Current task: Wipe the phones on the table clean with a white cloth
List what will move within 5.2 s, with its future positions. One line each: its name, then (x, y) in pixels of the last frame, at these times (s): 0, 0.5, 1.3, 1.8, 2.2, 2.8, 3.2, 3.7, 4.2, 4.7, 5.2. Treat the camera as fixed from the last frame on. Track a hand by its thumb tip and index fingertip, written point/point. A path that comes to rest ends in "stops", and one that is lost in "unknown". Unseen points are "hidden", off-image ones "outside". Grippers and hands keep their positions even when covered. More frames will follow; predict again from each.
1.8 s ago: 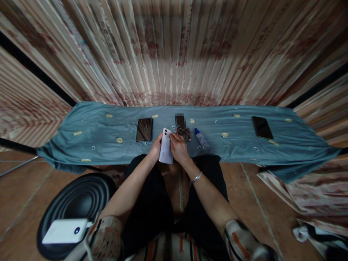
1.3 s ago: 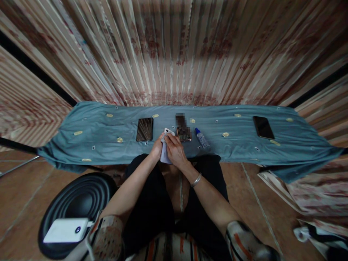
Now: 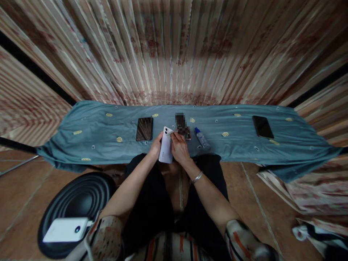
pale lavender smartphone: (166, 146) (167, 146) (165, 144) (167, 143) (165, 142) (164, 142) (164, 142) (163, 141) (164, 141) (162, 140) (158, 139)
small white cloth: (171, 133) (174, 135) (168, 143) (163, 141) (161, 146) (165, 145) (168, 145) (166, 147) (161, 149) (158, 153) (164, 151)
left hand: (163, 132)/(171, 132) (165, 132)/(171, 134) (161, 131)/(170, 132) (166, 130)/(170, 133) (162, 130)/(167, 131) (160, 129)/(167, 129) (158, 129)/(166, 128) (158, 128)/(166, 129) (160, 128)/(168, 129) (154, 130)/(164, 127) (150, 128)/(160, 126)
right hand: (174, 142)/(168, 134) (176, 140)/(172, 132) (171, 148)/(166, 140) (168, 147)/(162, 138) (166, 151)/(158, 143) (168, 150)/(162, 142) (172, 150)/(165, 143) (169, 152)/(161, 145) (166, 152)/(158, 145) (164, 157)/(155, 151) (167, 154)/(159, 149)

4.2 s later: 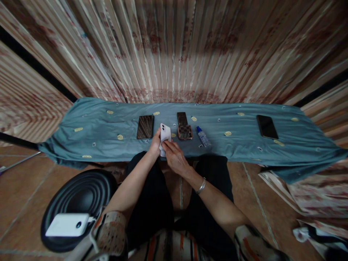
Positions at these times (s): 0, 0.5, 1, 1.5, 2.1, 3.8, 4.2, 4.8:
small white cloth: (162, 147) (159, 152) (164, 150) (167, 149) (166, 149) (160, 144) (163, 138) (158, 150)
left hand: (161, 126)/(169, 128) (155, 128)/(165, 126) (151, 126)/(161, 125) (150, 126)/(162, 125) (150, 127)/(161, 125) (159, 128)/(164, 129) unknown
right hand: (167, 151)/(159, 144) (165, 156)/(155, 150) (167, 153)/(160, 148) (169, 151)/(162, 147) (169, 151)/(161, 147) (161, 147)/(158, 140) (164, 143)/(161, 134) (162, 153)/(155, 146)

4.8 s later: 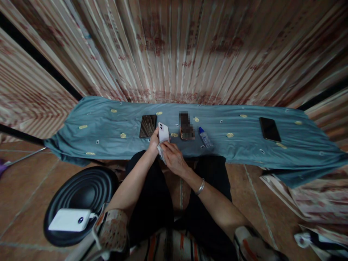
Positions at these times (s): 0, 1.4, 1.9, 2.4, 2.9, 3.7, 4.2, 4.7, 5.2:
pale lavender smartphone: (164, 139) (170, 144) (169, 143) (166, 141) (166, 140) (165, 139) (163, 138) (166, 139) (168, 141)
small white cloth: (160, 149) (175, 131) (175, 133) (171, 139) (167, 148) (161, 152) (167, 151) (171, 153) (174, 146)
left hand: (158, 128)/(166, 127) (168, 131)/(174, 130) (166, 130)/(173, 130) (163, 128)/(171, 129) (161, 127)/(170, 127) (159, 127)/(167, 126) (155, 126)/(165, 125) (160, 127)/(170, 127) (163, 128)/(171, 129)
right hand: (164, 152)/(157, 145) (177, 138)/(173, 128) (177, 139)/(173, 130) (173, 145)/(168, 137) (170, 152)/(163, 147) (162, 156)/(158, 148) (167, 154)/(165, 148) (171, 149)/(169, 145) (174, 141)/(171, 139)

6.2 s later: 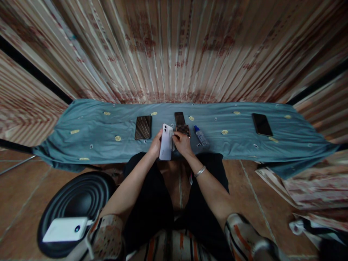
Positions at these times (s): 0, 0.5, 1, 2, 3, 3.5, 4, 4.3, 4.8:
small white cloth: (173, 140) (175, 137) (175, 137) (175, 144) (175, 139) (177, 136) (170, 132) (171, 130) (168, 128)
left hand: (163, 129)/(169, 131) (167, 133)/(172, 133) (168, 134)/(174, 134) (164, 128)/(164, 133) (157, 126)/(167, 128) (163, 130)/(170, 131) (168, 130)/(173, 132) stops
right hand: (173, 136)/(170, 135) (178, 133)/(174, 129) (176, 131)/(172, 129) (171, 140)/(169, 140) (171, 135)/(171, 136) (178, 134)/(173, 129) (172, 138)/(166, 130) (172, 138)/(168, 127) (172, 140)/(167, 125)

